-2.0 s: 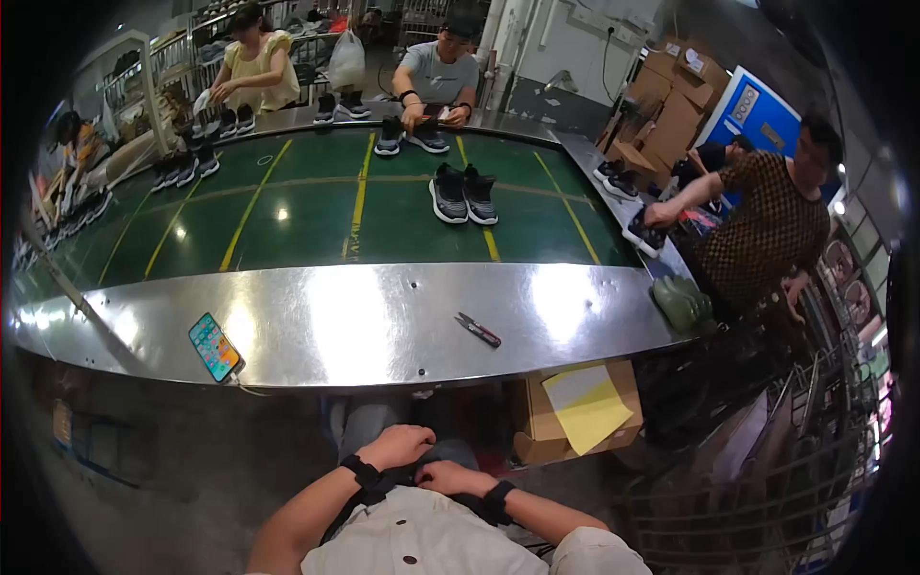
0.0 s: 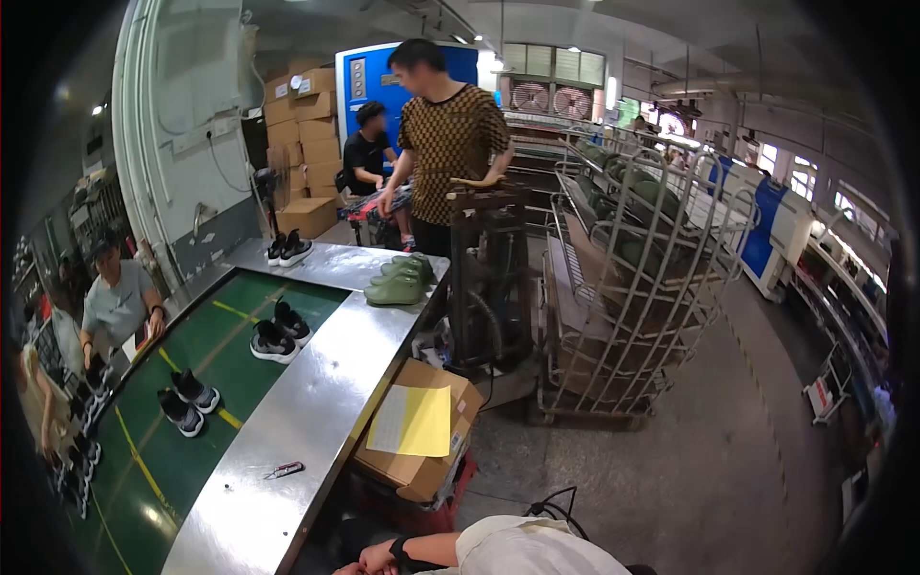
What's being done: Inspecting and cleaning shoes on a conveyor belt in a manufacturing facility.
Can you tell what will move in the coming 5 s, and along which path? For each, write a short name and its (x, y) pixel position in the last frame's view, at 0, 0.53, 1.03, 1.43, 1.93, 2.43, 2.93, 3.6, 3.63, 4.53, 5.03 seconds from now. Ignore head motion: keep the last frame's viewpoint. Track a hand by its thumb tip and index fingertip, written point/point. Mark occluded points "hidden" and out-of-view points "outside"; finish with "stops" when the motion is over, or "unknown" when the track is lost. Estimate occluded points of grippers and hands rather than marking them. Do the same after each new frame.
red and black thread snips: (285, 470) (285, 470) (285, 470) (278, 472) (293, 376) (279, 339) (274, 399) (280, 519) (280, 520) (232, 504) (281, 455)
black sneaker with white sole: (273, 342) (273, 342) (273, 342) (273, 342) (273, 342) (212, 357) (160, 381) (227, 525) (230, 527) (229, 547) (240, 521)
black sneaker with white sole: (292, 322) (292, 322) (292, 322) (292, 322) (292, 322) (287, 326) (247, 370) (258, 477) (259, 478) (242, 479) (242, 479)
left hand: (371, 571)/(362, 570) (367, 567)/(359, 568) (371, 559)/(368, 555) (372, 564)/(372, 559) (224, 425)/(188, 426) (228, 417)/(209, 413) (225, 418)/(211, 418) (228, 497)/(223, 497) (226, 495)/(224, 498) (209, 508)/(199, 490) (218, 494)/(206, 482)
right hand: (371, 574)/outside (370, 570)/(367, 571) (356, 542)/(350, 541) (303, 454)/(302, 441) (316, 378)/(319, 375) (295, 345)/(297, 343) (259, 404)/(266, 394) (299, 513)/(296, 506) (299, 513)/(295, 505) (261, 509)/(243, 491) (293, 460)/(294, 456)

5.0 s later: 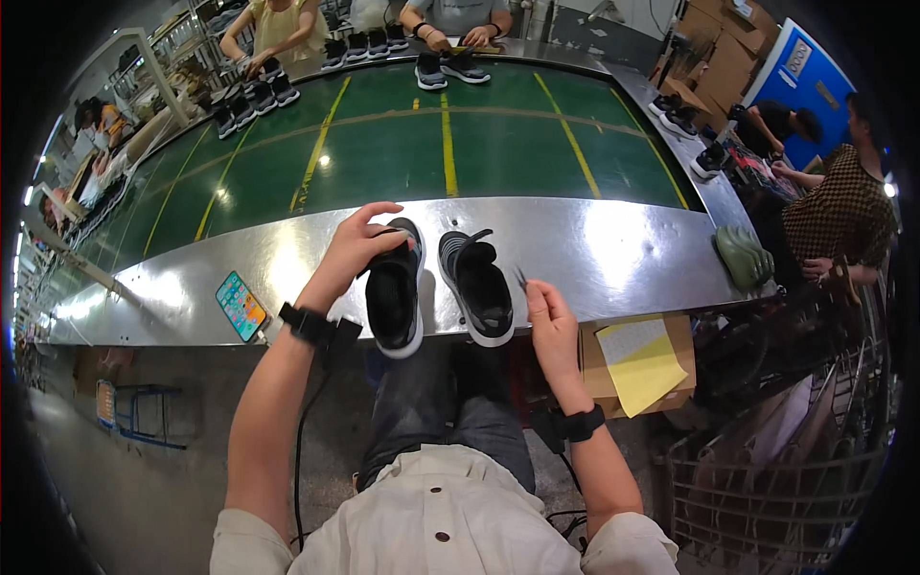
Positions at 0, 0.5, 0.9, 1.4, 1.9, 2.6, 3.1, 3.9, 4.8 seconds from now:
red and black thread snips: (523, 285) (508, 302) (532, 293) (539, 284) (554, 262) (564, 256) (571, 252) (571, 252) (568, 264)
black sneaker with white sole: (395, 287) (386, 266) (386, 266) (386, 266) (386, 266) (460, 234) (526, 92) (492, 80) (492, 80)
black sneaker with white sole: (477, 286) (476, 286) (491, 325) (486, 326) (448, 280) (469, 207) (538, 71) (528, 79) (528, 79)
left hand: (401, 239)/(400, 214) (472, 239)/(460, 228) (477, 250)/(469, 234) (481, 246)/(474, 229) (477, 236)/(465, 208) (381, 272)/(372, 262) (370, 291)/(369, 281) (370, 277)/(370, 269) (474, 317)/(469, 304)
right hand: (522, 293)/(523, 287) (488, 308)/(498, 295) (514, 298)/(523, 275) (520, 288)/(524, 269) (550, 272)/(563, 247) (475, 237)/(480, 226) (533, 55)/(531, 55) (550, 288)/(546, 281) (585, 281)/(588, 269)

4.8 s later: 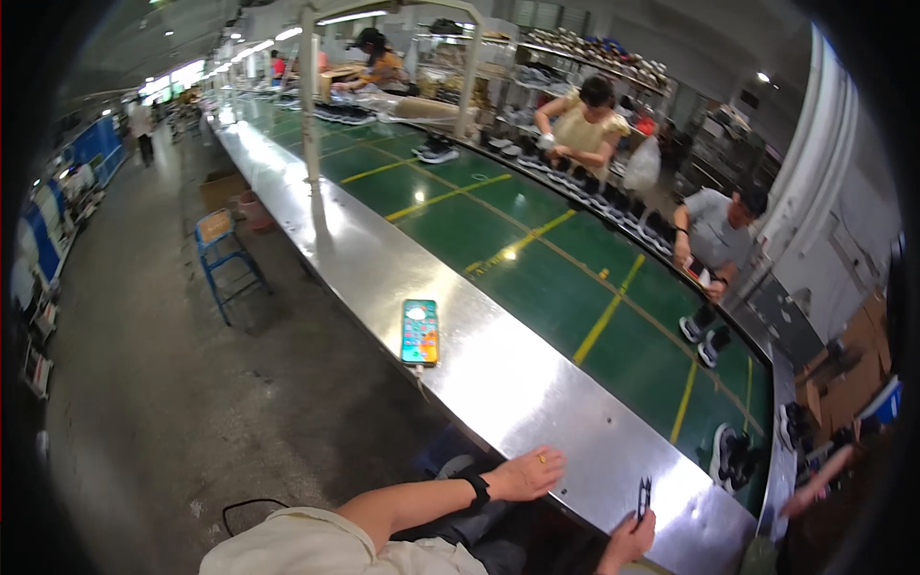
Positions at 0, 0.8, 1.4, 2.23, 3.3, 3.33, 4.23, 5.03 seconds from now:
red and black thread snips: (643, 502) (656, 503) (667, 504) (667, 504) (675, 494) (678, 488) (665, 486) (654, 490)
black sneaker with white sole: (726, 456) (726, 456) (738, 448) (587, 479) (577, 495) (576, 497) (576, 477) (552, 424)
black sneaker with white sole: (747, 460) (750, 460) (751, 460) (632, 477) (629, 487) (629, 487) (629, 487) (617, 490)
left hand: (556, 486)/(562, 475) (540, 504)/(558, 487) (530, 498)/(549, 491) (605, 449)/(601, 433) (602, 406)/(602, 417) (605, 408)/(606, 420) (625, 418)/(623, 419) (639, 449)/(633, 440)
right hand: (639, 521)/(648, 514) (725, 486)/(748, 481) (713, 469)/(724, 468) (561, 511)/(582, 502) (673, 497)/(672, 495) (681, 494)/(675, 491) (663, 486)/(668, 477) (628, 493)/(642, 484)

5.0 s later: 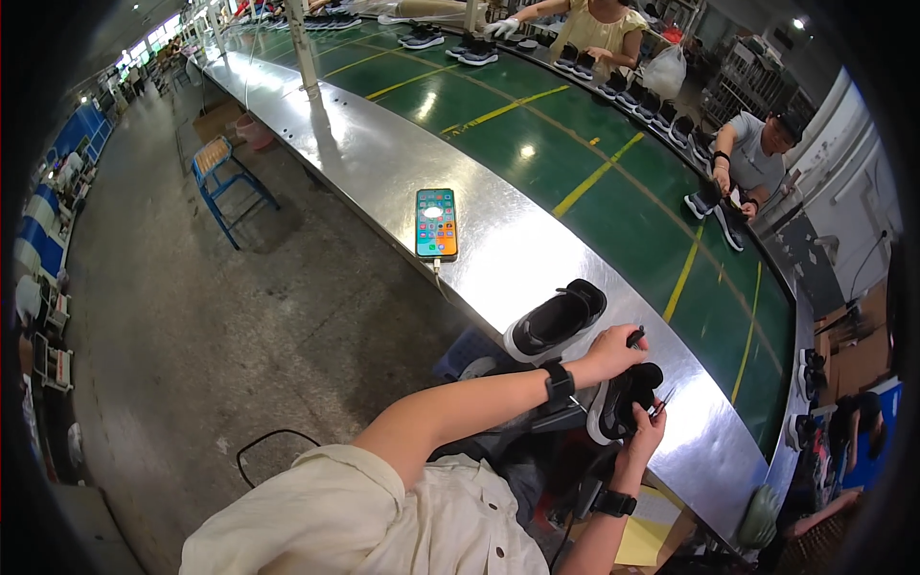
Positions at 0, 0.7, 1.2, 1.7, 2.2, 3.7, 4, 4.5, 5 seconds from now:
red and black thread snips: (661, 405) (613, 423) (638, 440) (679, 405) hidden hidden (656, 418) stops
black sneaker with white sole: (555, 321) (555, 321) (555, 321) (555, 321) (555, 321) hidden (738, 257) stops
black sneaker with white sole: (622, 400) (584, 401) (575, 446) (619, 396) (603, 337) hidden (753, 253) (749, 269) (749, 269)
left hand: (648, 356)/(641, 345) (624, 354)/(618, 361) (635, 374)/(624, 388) (663, 347)/(644, 348) (583, 310)/(576, 269) (533, 332)/(539, 306) (531, 324)/(538, 299) (527, 305)/(534, 284) (526, 301)/(532, 285)
right hand: (634, 405)/(649, 396) (589, 419)/(609, 407) (618, 428)/(638, 415) (670, 407)/(674, 404) (622, 391)/(641, 371) (760, 245)/(761, 239) (763, 254)/(763, 263) unknown

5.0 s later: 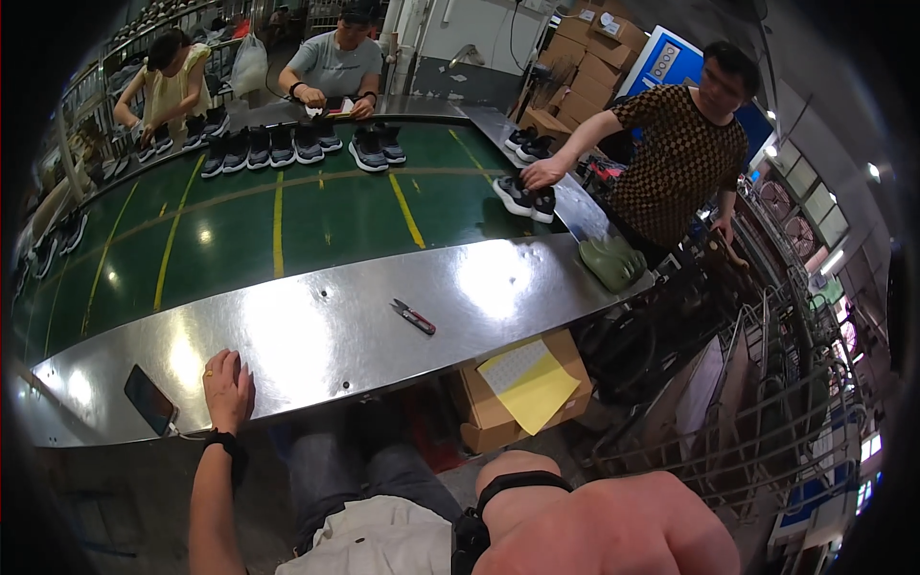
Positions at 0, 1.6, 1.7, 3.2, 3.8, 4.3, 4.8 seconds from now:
red and black thread snips: (414, 318) (414, 318) (414, 318) (442, 301) (398, 338) (404, 296) (420, 305)
black sneaker with white sole: (520, 201) (371, 209) (358, 217) (320, 386) (357, 423) (353, 387) (318, 332)
black sneaker with white sole: (538, 191) (423, 189) (416, 194) (343, 330) (343, 330) (343, 330) (397, 335)
left hand: (241, 370)/(233, 355) (254, 382)/(243, 358) (253, 379)/(243, 355) (264, 317)/(278, 325) (310, 325)/(329, 342) (308, 309)/(322, 320) (382, 308)/(361, 279)
right hand: outside (402, 237)/(414, 231) (383, 249)/(397, 240) (446, 307)/(454, 297) (384, 359)/(374, 326) (410, 310)/(401, 299) (402, 328)/(410, 308)

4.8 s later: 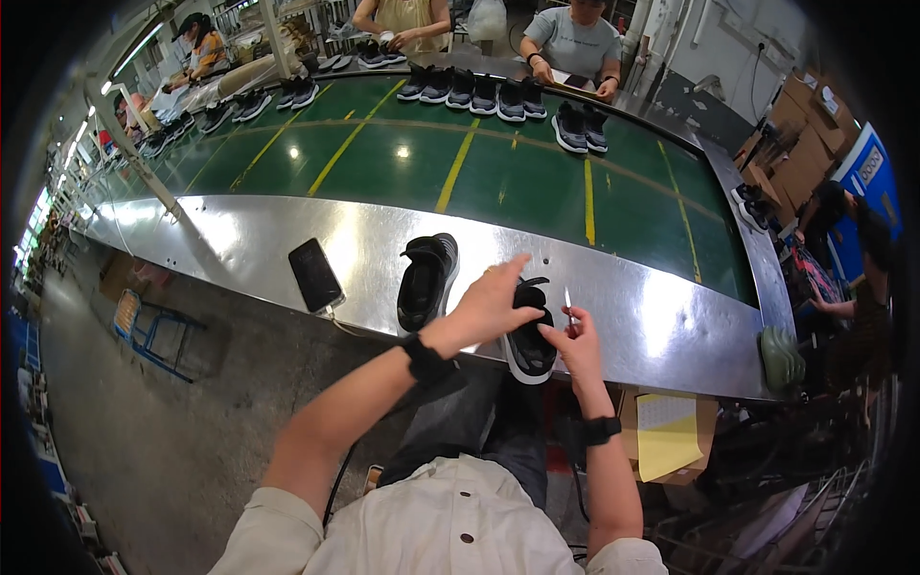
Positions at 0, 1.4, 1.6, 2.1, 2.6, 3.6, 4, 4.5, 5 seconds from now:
red and black thread snips: (571, 313) (619, 337) (585, 336) (579, 333) (559, 319) (653, 330) stops
black sneaker with white sole: (427, 282) (427, 282) (427, 282) (427, 282) (427, 282) (461, 294) (512, 308) (545, 299) (681, 247)
black sneaker with white sole: (529, 333) (562, 364) (558, 349) (556, 347) (561, 347) (569, 300) (565, 323) (583, 318) (726, 234)
left hand: (529, 298)/(522, 258) (552, 293)/(545, 299) (543, 298)/(529, 300) (536, 303)/(527, 309) (542, 305)/(532, 315) (434, 275)/(420, 259) (488, 303)/(472, 287) (446, 271)/(443, 262) (467, 315)/(463, 286)
right hand: (541, 328)/(560, 312) (604, 348)/(613, 331) (561, 344)/(578, 325) (568, 340)/(579, 326) (555, 336)/(561, 319) (536, 351)/(535, 325) (500, 369)/(504, 325) (518, 321)/(531, 307) (691, 230)/(690, 230)

